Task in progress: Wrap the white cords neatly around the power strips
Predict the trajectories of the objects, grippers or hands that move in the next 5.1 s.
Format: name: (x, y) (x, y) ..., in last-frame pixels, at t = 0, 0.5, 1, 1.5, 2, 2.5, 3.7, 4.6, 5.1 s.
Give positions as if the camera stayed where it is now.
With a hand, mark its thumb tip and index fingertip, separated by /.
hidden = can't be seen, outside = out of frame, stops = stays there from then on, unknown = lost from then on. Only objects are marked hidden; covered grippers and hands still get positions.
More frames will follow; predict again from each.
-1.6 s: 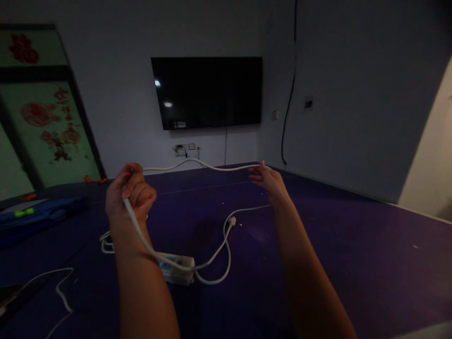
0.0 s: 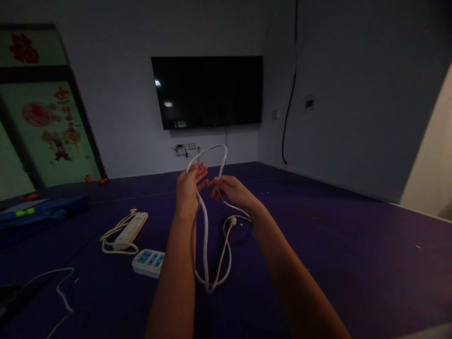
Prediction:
white power strip with blue sockets and cord: (155, 264) (163, 266) (177, 268) (174, 268) (157, 263) (150, 263) (183, 255) (207, 257) (209, 257)
left hand: (199, 167)/(203, 166) (234, 174)/(233, 186) (122, 196)/(124, 193) (122, 184)/(129, 182) (229, 203)/(228, 195) (201, 175)/(205, 178) (221, 198)/(214, 189) (247, 202)/(253, 207) (248, 187)/(241, 205)
right hand: (212, 178)/(208, 189) (235, 154)/(227, 154) (203, 258)/(180, 219) (193, 192)/(190, 201) (224, 165)/(221, 171) (255, 151)/(245, 149) (248, 153)/(241, 152) (245, 158)/(242, 154) (244, 158)/(239, 154)

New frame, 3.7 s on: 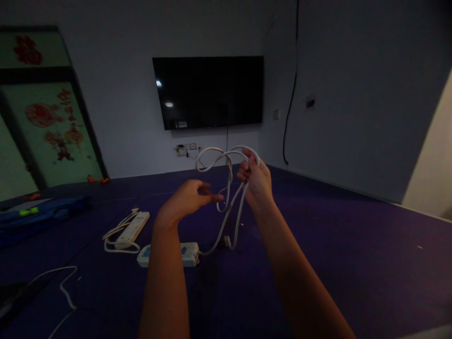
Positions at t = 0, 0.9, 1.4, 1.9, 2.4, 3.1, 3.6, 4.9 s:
white power strip with blue sockets and cord: (184, 254) (208, 256) (210, 257) (210, 258) (198, 245) (172, 256) (170, 254) (183, 248)
left hand: (222, 198)/(214, 189) (247, 202)/(254, 207) (248, 187)/(242, 205) (240, 174)/(238, 187) (218, 167)/(211, 180) (173, 165)/(166, 179) (169, 162)/(166, 180) (186, 155)/(183, 173)
right hand: (249, 153)/(242, 152) (246, 158)/(242, 154) (244, 158)/(240, 154) (234, 162)/(223, 170) (240, 173)/(233, 182) (278, 186)/(278, 191) (272, 178)/(277, 175) (257, 181)/(249, 181)

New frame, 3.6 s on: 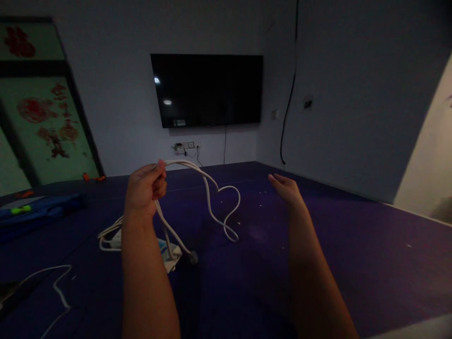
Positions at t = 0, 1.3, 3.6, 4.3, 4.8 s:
white power strip with blue sockets and cord: (165, 252) (180, 246) (208, 227) (210, 232) (214, 225)
left hand: (165, 160)/(162, 178) (182, 154)/(179, 171) (213, 199)/(208, 198) unknown
right hand: (269, 177)/(273, 175) (254, 180)/(246, 180) (259, 163)/(250, 172) (227, 162)/(225, 180) (235, 156)/(226, 174)

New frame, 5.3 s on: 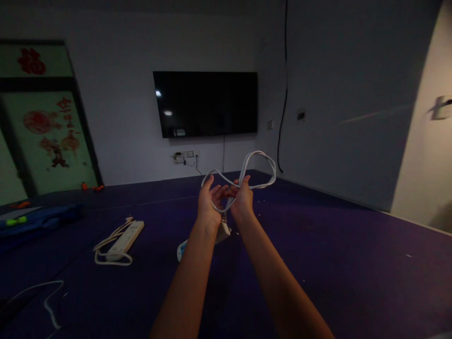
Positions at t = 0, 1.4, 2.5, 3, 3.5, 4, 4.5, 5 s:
white power strip with blue sockets and cord: (218, 234) (200, 246) stops
left hand: (211, 177)/(220, 185) (173, 175)/(203, 176) (212, 188)/(206, 176) (187, 185)/(178, 179) (168, 185)/(167, 186) (150, 181)/(147, 183) (130, 177)/(126, 180) (137, 179)/(128, 180)
right hand: (248, 173)/(236, 183) (196, 191)/(198, 210) (203, 196)/(205, 207) (198, 195)/(202, 211) (197, 200)/(198, 210) (212, 207)/(210, 213) (211, 219)/(210, 219) (213, 214)/(213, 217)

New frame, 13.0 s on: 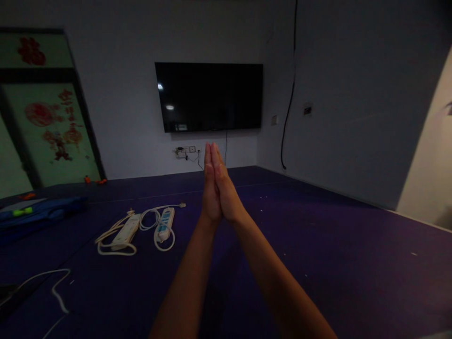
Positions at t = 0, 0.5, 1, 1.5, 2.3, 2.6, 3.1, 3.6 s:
left hand: (204, 164)/(209, 140) (209, 165)/(212, 144) (199, 163)/(206, 144) (220, 166)/(225, 146) (230, 168)/(232, 149) (213, 164)/(216, 146) (214, 163)/(217, 147) (224, 167)/(224, 148)
right hand: (214, 167)/(211, 142) (217, 164)/(212, 144) (207, 170)/(203, 149) (229, 160)/(223, 139) (235, 158)/(227, 140) (220, 162)/(214, 144) (223, 162)/(214, 147) (230, 159)/(219, 140)

